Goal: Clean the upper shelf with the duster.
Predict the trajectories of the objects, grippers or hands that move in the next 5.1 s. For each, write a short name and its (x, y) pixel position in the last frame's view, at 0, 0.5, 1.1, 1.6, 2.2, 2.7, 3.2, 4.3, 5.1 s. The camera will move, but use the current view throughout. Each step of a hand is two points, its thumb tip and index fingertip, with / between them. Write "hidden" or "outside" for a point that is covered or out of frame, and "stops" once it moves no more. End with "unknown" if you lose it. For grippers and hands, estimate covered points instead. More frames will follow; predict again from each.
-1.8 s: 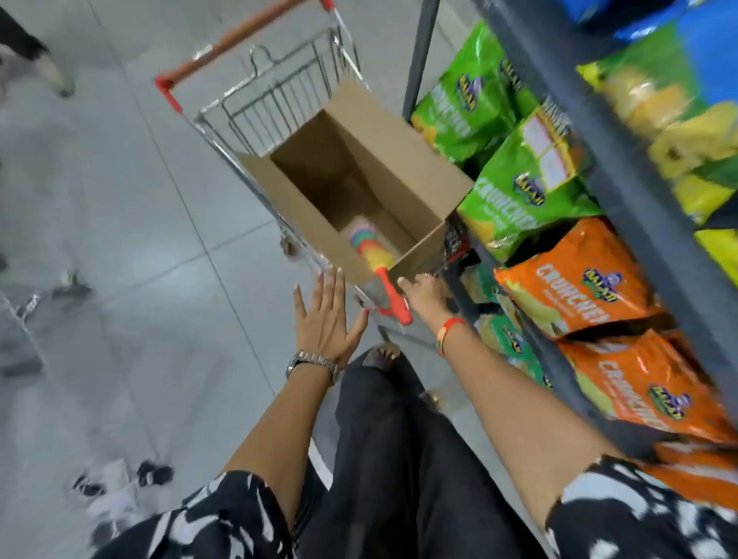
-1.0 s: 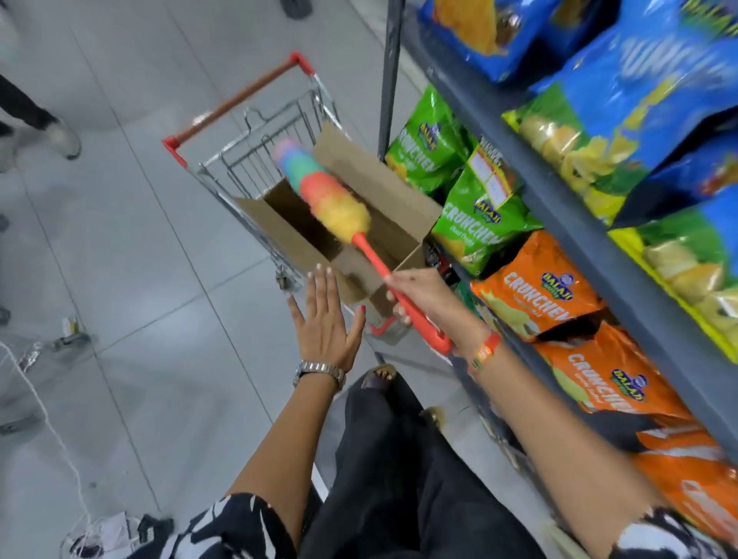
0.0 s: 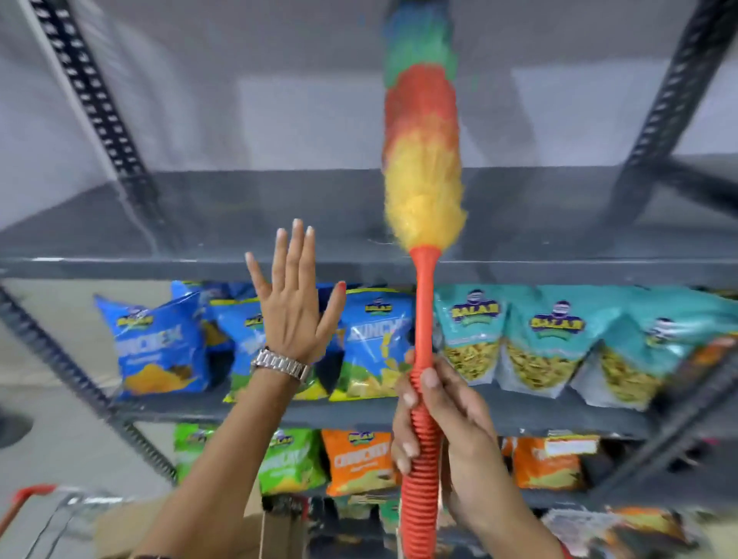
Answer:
rainbow duster with red handle: (423, 205) (667, 225) (388, 233) (272, 187) (254, 222) (309, 167) (267, 213) (456, 210) (486, 165)
left hand: (339, 277)/(305, 229) (375, 260)/(350, 218) (297, 257)/(258, 219) (257, 268)/(212, 231) (319, 251)/(284, 209) (321, 246)/(295, 216) (343, 248)/(317, 208) (475, 258)/(461, 217) (498, 256)/(480, 221)
right hand: (422, 377)/(400, 364) (577, 288)/(585, 297) (411, 328)/(394, 330) (346, 237)/(338, 252) (365, 219)/(358, 212) (379, 176)/(382, 170) (364, 196)/(388, 207) (566, 193)/(589, 199) (593, 157)/(620, 167)

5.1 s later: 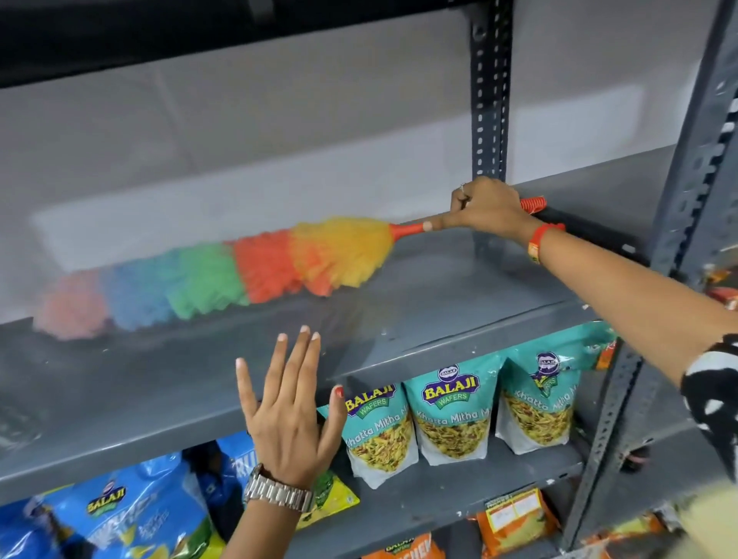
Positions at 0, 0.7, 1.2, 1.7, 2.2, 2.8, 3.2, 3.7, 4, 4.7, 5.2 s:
rainbow duster with red handle: (323, 254) (400, 271) (333, 242) (80, 393) (119, 303) outside (82, 317) (153, 332) (226, 305) (241, 258) (90, 307)
left hand: (333, 373)/(312, 331) (415, 365)/(393, 316) (404, 366)/(377, 316) (158, 421)/(105, 386) (170, 433)/(137, 388) (97, 432)/(64, 391) (100, 433)/(76, 393) (161, 419)/(127, 369) (267, 390)/(236, 337) (257, 377)/(242, 342) (240, 407)/(208, 359)
right hand: (423, 223)/(455, 224) (514, 220)/(536, 233) (451, 199)/(466, 217) (202, 323)/(255, 326) (193, 284)/(231, 286) (133, 342)/(185, 331) (172, 309)/(206, 301) (250, 300)/(307, 287) (311, 273)/(351, 278) (295, 244)/(339, 248) (208, 274)/(266, 275)

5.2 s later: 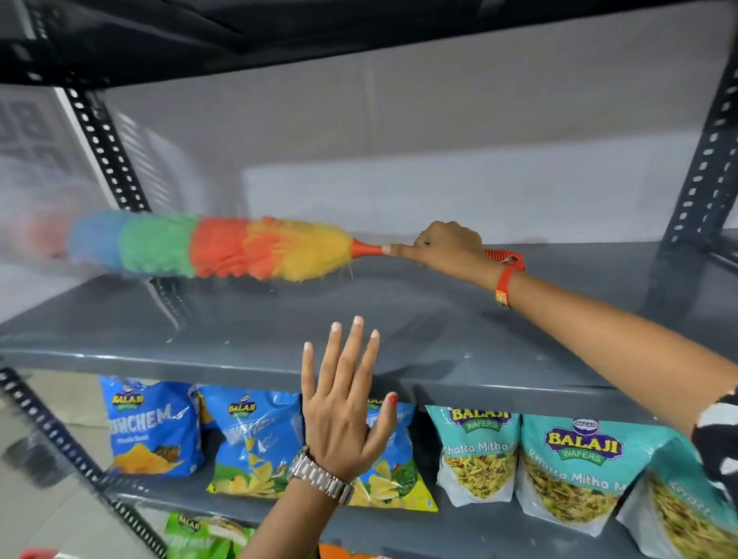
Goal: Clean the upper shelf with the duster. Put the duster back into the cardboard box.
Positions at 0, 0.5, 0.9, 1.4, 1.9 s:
rainbow duster with red handle: (291, 250) (143, 412) outside outside outside
left hand: (393, 377)/(374, 324) (232, 495)/(219, 440) outside outside outside
right hand: (382, 247)/(428, 261) (226, 370)/(292, 335) (126, 500)/(148, 473) outside outside

